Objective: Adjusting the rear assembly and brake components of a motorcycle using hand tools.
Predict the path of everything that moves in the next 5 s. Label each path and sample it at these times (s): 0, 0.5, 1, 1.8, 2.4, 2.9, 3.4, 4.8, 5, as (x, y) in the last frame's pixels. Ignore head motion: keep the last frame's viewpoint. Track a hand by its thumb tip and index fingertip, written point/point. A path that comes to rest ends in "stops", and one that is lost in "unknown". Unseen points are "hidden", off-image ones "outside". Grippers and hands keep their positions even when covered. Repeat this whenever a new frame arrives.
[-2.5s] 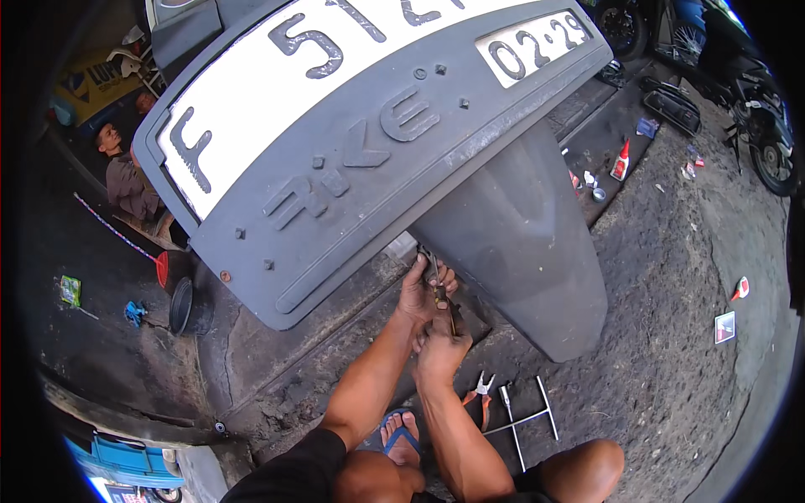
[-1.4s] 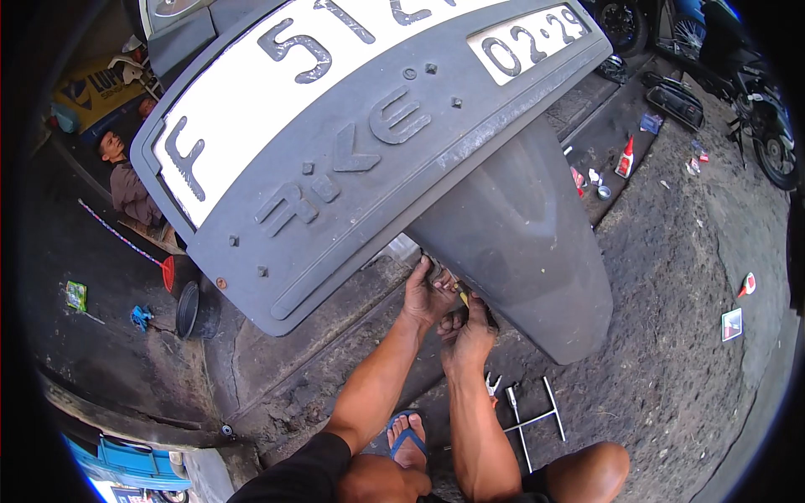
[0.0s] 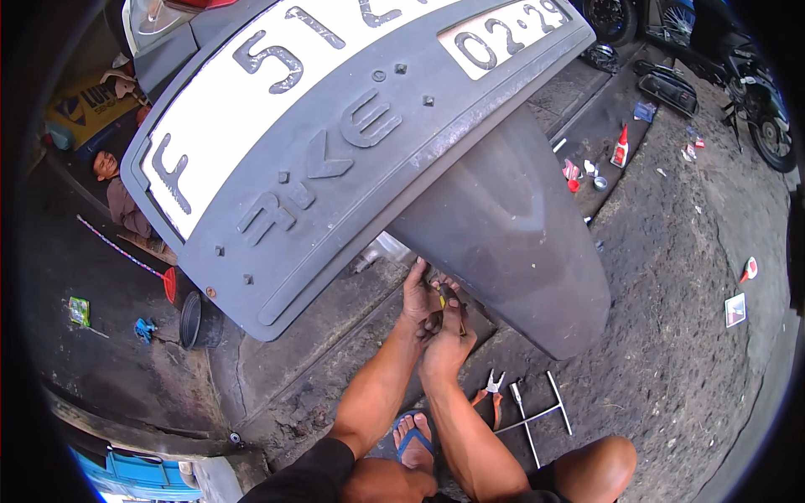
small metal brake arm: (431, 279) (431, 264) (431, 267) (431, 268) (434, 264) (434, 266) (446, 279) (456, 263) (452, 264)
left hand: (424, 256)/(442, 260) (421, 250)/(439, 261) (419, 252)/(438, 262) (423, 254)/(440, 261) (426, 255)/(445, 261) (424, 258)/(442, 266) (428, 255)/(447, 264) (441, 254)/(457, 258) (440, 256)/(456, 261)
right hand: (459, 297)/(446, 292) (454, 293)/(442, 292) (437, 296)/(431, 298) (443, 296)/(434, 301) (451, 291)/(441, 300) (457, 302)/(450, 316) (466, 312)/(460, 319) (459, 287)/(450, 295) (458, 287)/(447, 293)

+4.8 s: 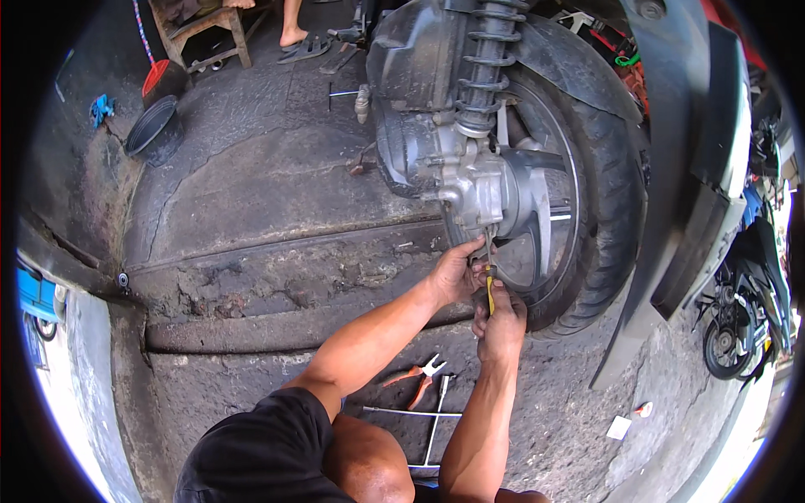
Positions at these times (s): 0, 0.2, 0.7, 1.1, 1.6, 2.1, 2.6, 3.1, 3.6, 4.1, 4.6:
yellow-handled screwdriver: (489, 287) (493, 285) (497, 281) (495, 285) (491, 287) (465, 311) (443, 346) (422, 368) stops
small metal brake arm: (488, 249) (481, 247) (469, 239) (472, 241) (475, 243) (465, 241) (478, 248) stops
left hand: (481, 232)/(492, 247) (476, 233)/(486, 247) (466, 229)/(478, 250) (462, 229)/(473, 244) (471, 232)/(483, 245) (466, 222)/(473, 247) (475, 229)/(478, 255) (479, 234)/(486, 251) (476, 237)/(480, 251) (473, 229)/(474, 236) (477, 233)/(480, 239)
right hand: (497, 277)/(481, 277) (494, 275)/(478, 273) (479, 276)/(463, 274) (485, 272)/(469, 274) (492, 274)/(475, 276) (464, 316)/(457, 306) (432, 343)/(431, 350) (486, 255)/(486, 262) (489, 235)/(496, 248) stops

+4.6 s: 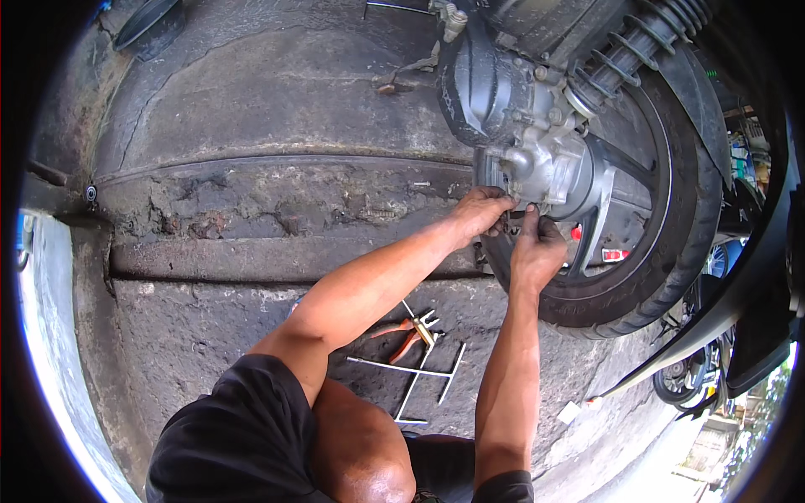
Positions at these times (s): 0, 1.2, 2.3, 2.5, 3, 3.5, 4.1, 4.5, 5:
small metal brake arm: (517, 218) (520, 225) (512, 224) (508, 222) (506, 210) (507, 196) (498, 204) (511, 196) (508, 191)
left hand: (516, 198)/(515, 204) (526, 204)/(525, 208) (523, 205)/(526, 207) (515, 202)/(515, 204) (513, 190)/(506, 203) (506, 185)/(502, 198) (501, 186)/(498, 200) (505, 194)/(505, 203) (497, 189)/(498, 201)
right hand: (535, 205)/(532, 219) (539, 203)/(536, 216) (535, 206)/(531, 214) (523, 219)/(523, 220) (501, 239)/(508, 232) (501, 222)/(516, 215) (485, 229)/(505, 224) (509, 208)/(516, 206) (511, 202)/(515, 202)

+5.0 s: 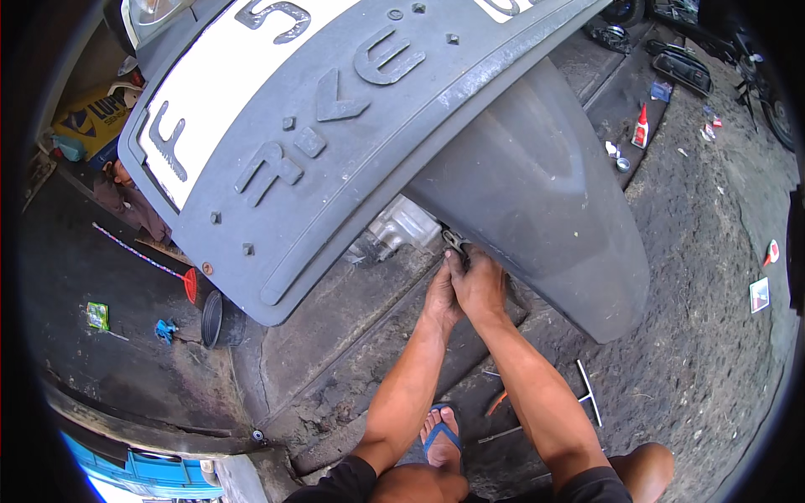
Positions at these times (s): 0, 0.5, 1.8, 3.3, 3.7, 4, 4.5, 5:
steel T-handle socket wrench: (513, 430) (513, 430) (513, 430) (513, 430) (570, 410) (533, 415) (440, 347) (438, 329)
small metal brake arm: (454, 244) (453, 240) (480, 250) (482, 241) (492, 232) (481, 240) stops
left hand: (449, 250)/(470, 251) (437, 258)/(443, 251) (467, 243)/(485, 240) (470, 240)/(486, 244) (480, 232)/(493, 237) (470, 239)/(484, 243) stops
right hand: (450, 254)/(464, 245) (448, 246)/(463, 248) (466, 234)/(484, 238) (551, 406)/(561, 417) (581, 414)/(579, 415) (603, 431)/(604, 428) (561, 356)/(547, 332) (555, 341)/(546, 316)

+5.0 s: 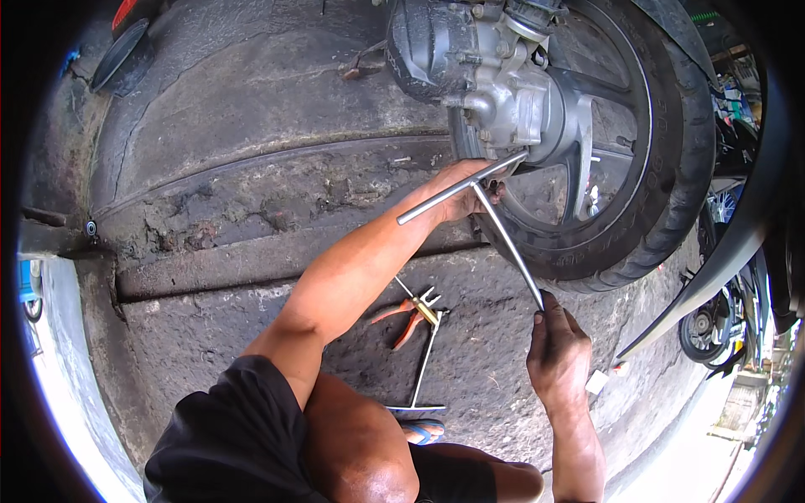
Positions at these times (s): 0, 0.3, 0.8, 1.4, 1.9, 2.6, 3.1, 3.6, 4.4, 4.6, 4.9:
steel T-handle socket wrench: (513, 251) (494, 258) (496, 255) (495, 255) (500, 256) (485, 271) (494, 260) (510, 256) (520, 250) (517, 253) (519, 259)
left hand: (504, 158)/(504, 171) (505, 159)/(503, 169) (501, 159)/(502, 170) (502, 158)/(503, 168) (503, 161)/(504, 168) (501, 157)/(502, 167) (504, 160)/(504, 166) (502, 156)/(502, 166) (493, 164)/(504, 182) stops
right hand: (542, 317)/(546, 291) (532, 319)/(533, 292) (536, 316)/(541, 289) (546, 314)/(547, 290) (545, 304)/(549, 282) (541, 310)/(545, 287) (544, 306)/(550, 286) (548, 305)/(553, 289) (549, 301)/(555, 285) (547, 303)/(553, 286) (541, 307)/(547, 293)

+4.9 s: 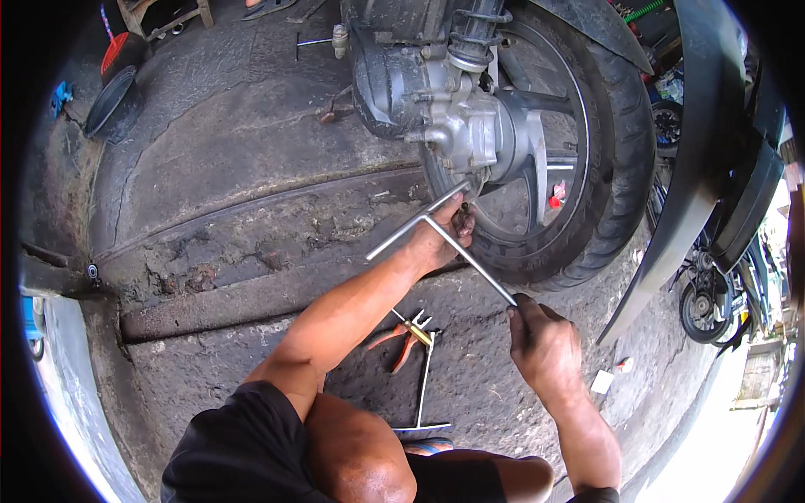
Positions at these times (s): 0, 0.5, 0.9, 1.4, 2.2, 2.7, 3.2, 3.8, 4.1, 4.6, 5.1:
steel T-handle socket wrench: (477, 265) (466, 269) (490, 261) (485, 261) (483, 267) (485, 263) (482, 267) (471, 281) (492, 264) (475, 294) (481, 325)
right hand: (516, 310)/(521, 297) (510, 315)/(516, 298) (520, 307)/(525, 296) (519, 306)/(524, 293) (519, 316)/(524, 299) (516, 315)/(518, 299) (513, 320)/(517, 306) (513, 326)/(518, 308) (518, 316)/(524, 301) (519, 336)/(520, 328) (517, 350)/(514, 349)

